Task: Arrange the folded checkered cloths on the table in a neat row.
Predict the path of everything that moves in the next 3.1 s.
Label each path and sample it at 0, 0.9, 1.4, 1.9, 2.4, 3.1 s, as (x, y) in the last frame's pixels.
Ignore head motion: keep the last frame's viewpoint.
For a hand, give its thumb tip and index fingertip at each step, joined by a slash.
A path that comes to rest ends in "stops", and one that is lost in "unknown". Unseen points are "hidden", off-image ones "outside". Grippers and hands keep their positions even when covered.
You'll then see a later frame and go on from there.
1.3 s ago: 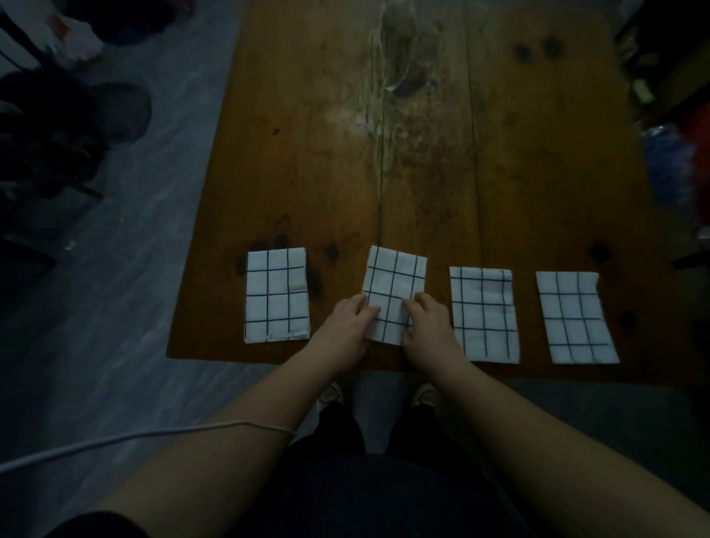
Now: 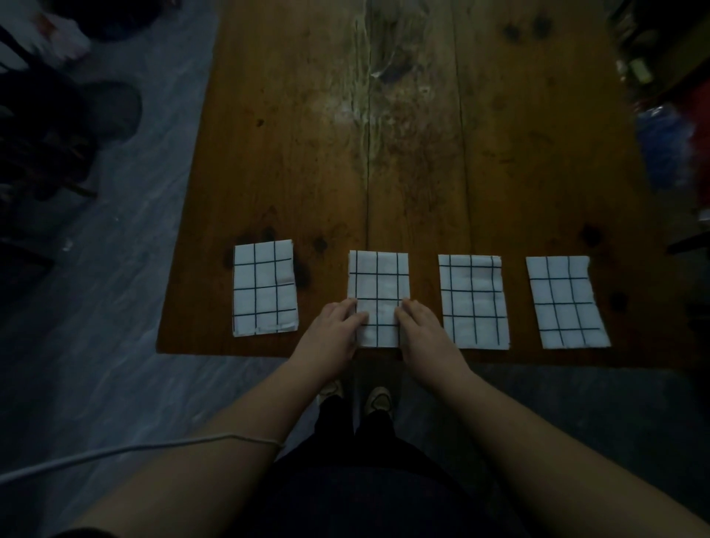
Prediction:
folded white checkered cloth: (265, 287) (260, 287) (289, 299) (291, 296) (285, 295) (284, 294)
left hand: (360, 342)/(366, 307) (250, 329)/(254, 291) (271, 341)/(282, 304) (274, 341)/(280, 302) (266, 336)/(274, 301) (265, 339)/(276, 301)
right hand: (397, 346)/(397, 300) (280, 333)/(272, 293) (305, 350)/(303, 309) (306, 347)/(303, 307) (299, 342)/(295, 303) (302, 348)/(302, 302)

